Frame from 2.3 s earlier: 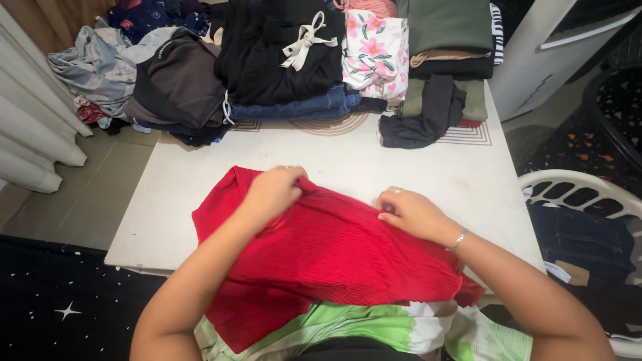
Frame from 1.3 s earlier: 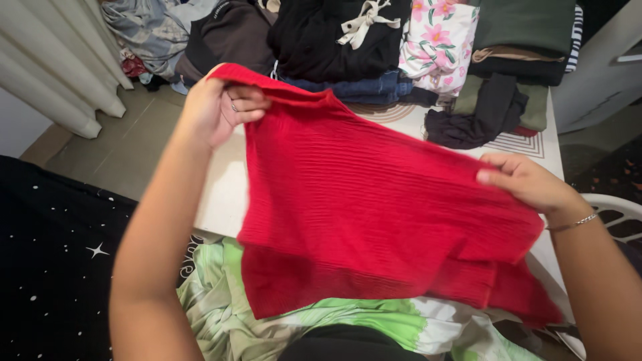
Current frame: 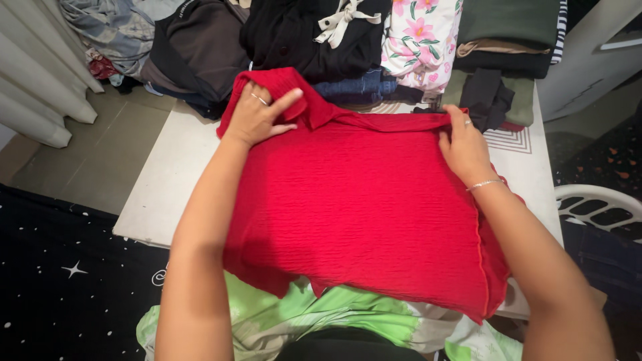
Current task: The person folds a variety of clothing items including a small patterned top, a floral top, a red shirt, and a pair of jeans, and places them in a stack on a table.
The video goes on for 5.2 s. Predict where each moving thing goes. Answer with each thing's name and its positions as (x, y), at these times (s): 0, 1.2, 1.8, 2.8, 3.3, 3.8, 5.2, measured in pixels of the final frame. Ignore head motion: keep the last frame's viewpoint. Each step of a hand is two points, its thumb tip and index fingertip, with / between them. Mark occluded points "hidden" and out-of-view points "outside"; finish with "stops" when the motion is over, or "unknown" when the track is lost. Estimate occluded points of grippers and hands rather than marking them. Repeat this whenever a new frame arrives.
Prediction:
red ribbed shirt: (361, 206) (358, 204) (354, 200) (357, 199) (349, 186) (367, 173) (367, 180)
left hand: (294, 125)/(298, 90) (315, 285)/(323, 278) (270, 291)/(258, 273) (240, 199)/(236, 174) (249, 184)/(252, 155) (238, 165)/(248, 142) (251, 219)/(250, 190)
right hand: (441, 133)/(446, 105) (361, 294)/(348, 271) (396, 286)/(369, 261) (469, 224)/(470, 206) (459, 212)/(478, 174) (317, 180)/(320, 169) (295, 219)/(298, 194)

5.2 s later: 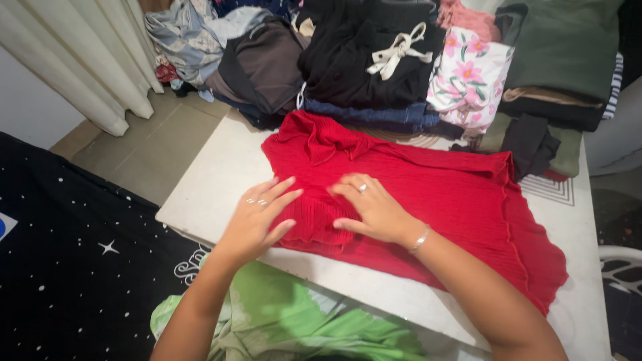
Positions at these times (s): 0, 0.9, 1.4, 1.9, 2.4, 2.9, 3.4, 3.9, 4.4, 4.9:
red ribbed shirt: (411, 206) (401, 204) (373, 231) (385, 229) (386, 236) (375, 245) (388, 242) (373, 239) (366, 236) (368, 235)
left hand: (294, 227)/(296, 200) (296, 236)/(319, 215) (261, 261)/(280, 240) (345, 168)/(342, 141) (304, 126)/(309, 121) (277, 200)/(284, 196) (274, 205)/(285, 193) (236, 200)/(242, 186) (257, 166)/(252, 154) (291, 210)/(291, 176)
right hand: (335, 233)/(340, 209) (488, 292)/(468, 256) (463, 336)/(448, 299) (461, 194)/(458, 177) (486, 199)/(469, 180) (473, 263)/(447, 237) (317, 238)/(302, 197) (320, 212)/(320, 211) (333, 185)/(334, 162) (321, 206)/(311, 177)

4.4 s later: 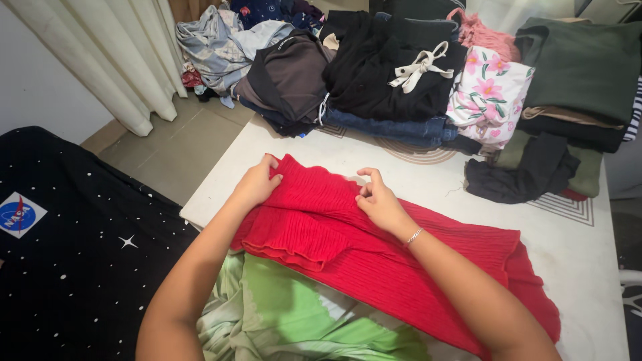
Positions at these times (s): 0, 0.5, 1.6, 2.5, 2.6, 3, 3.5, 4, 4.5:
red ribbed shirt: (386, 251) (389, 249) (378, 250) (345, 226) (350, 229) (349, 233) (339, 236) (324, 226) (294, 210)
left hand: (281, 176)/(276, 164) (314, 220)/(316, 187) outside/(545, 345) (356, 291)/(359, 252) (363, 292)/(370, 260) (365, 304)/(365, 265) (420, 337)/(422, 278) (348, 271)/(365, 262) (229, 222)/(254, 208)
right hand: (355, 198)/(357, 175) (343, 218)/(335, 189) (490, 222)/(496, 221) (401, 186)/(401, 183) (410, 181)/(403, 188) (415, 197)/(425, 195) (414, 246)/(395, 222) (424, 215)/(405, 203) (303, 158)/(302, 163)

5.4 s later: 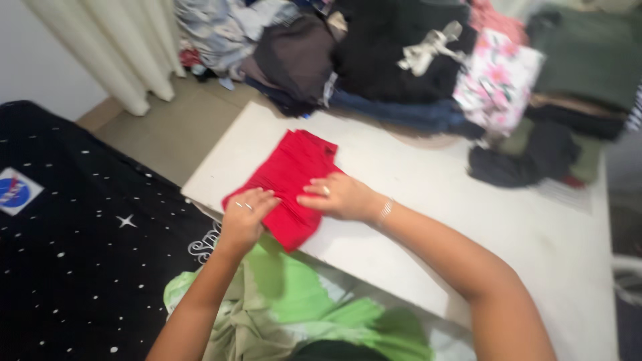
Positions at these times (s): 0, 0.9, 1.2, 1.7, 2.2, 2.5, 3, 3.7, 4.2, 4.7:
red ribbed shirt: (286, 186) (465, 232) (471, 241) (623, 109) (616, 46) (625, 52) stops
dark blue jeans with tan patch: outside outside outside outside outside outside outside outside outside (408, 237)
left hand: (265, 218)/(277, 196) (414, 184)/(421, 187) (426, 206)/(419, 180) (555, 116)/(603, 62) (566, 50)/(591, 8) (616, 205)/outside outside/(583, 339) outside (548, 344)/(566, 320) (380, 175)/(390, 186)
right hand: (319, 212)/(295, 198) (504, 209)/(484, 201) (513, 231)/(500, 226) (637, 134)/outside outside outside (612, 341)/outside outside outside (480, 249)/(493, 273)

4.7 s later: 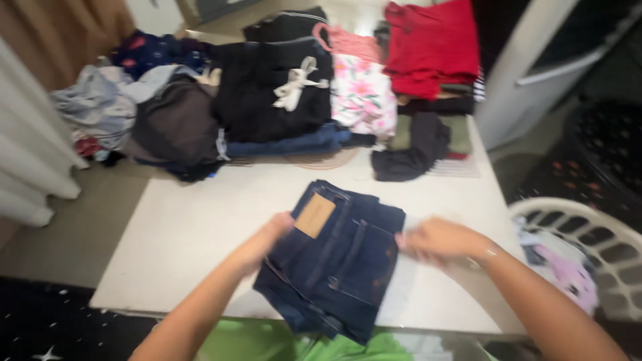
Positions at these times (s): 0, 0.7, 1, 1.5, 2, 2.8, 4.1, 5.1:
dark blue jeans with tan patch: (336, 259) (325, 239) (318, 218) (291, 78) (277, 88) stops
pastel plush toy: (564, 276) (564, 276) (564, 276) (564, 276) (564, 276) (564, 276) (589, 200) outside
left hand: (289, 213)/(309, 217) (272, 239)/(249, 227) (280, 234)/(250, 196) (248, 72)/(241, 67) (273, 77)/(247, 50) (524, 274)/(506, 260) (556, 261)/(541, 225) (142, 356)/outside
right hand: (402, 241)/(422, 257) (373, 226)/(371, 203) (356, 212)/(361, 182) (322, 79)/(338, 67) (380, 100)/(365, 94) (559, 246)/(542, 231) (606, 186)/(614, 155) (374, 322)/(338, 282)

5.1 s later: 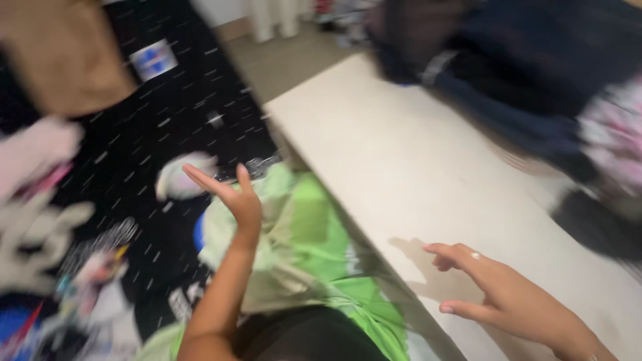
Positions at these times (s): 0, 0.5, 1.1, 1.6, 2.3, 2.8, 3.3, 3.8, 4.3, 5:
green shorts with black stripe: outside outside outside outside (527, 227) (471, 222) (415, 199) (478, 247) (478, 250) (460, 250)
left hand: (250, 165)/(195, 163) (536, 333)/(592, 327) outside outside (541, 188)/(560, 113) (411, 299)/(446, 291) (372, 137)/(406, 130) (368, 88)/(381, 92) (396, 175)/(407, 158) (398, 157)/(387, 131)
right hand: (437, 302)/(427, 243) outside outside outside outside (507, 312)/(505, 266) (544, 284)/(531, 262) (619, 239)/(641, 204) (497, 244)/(523, 203) outside

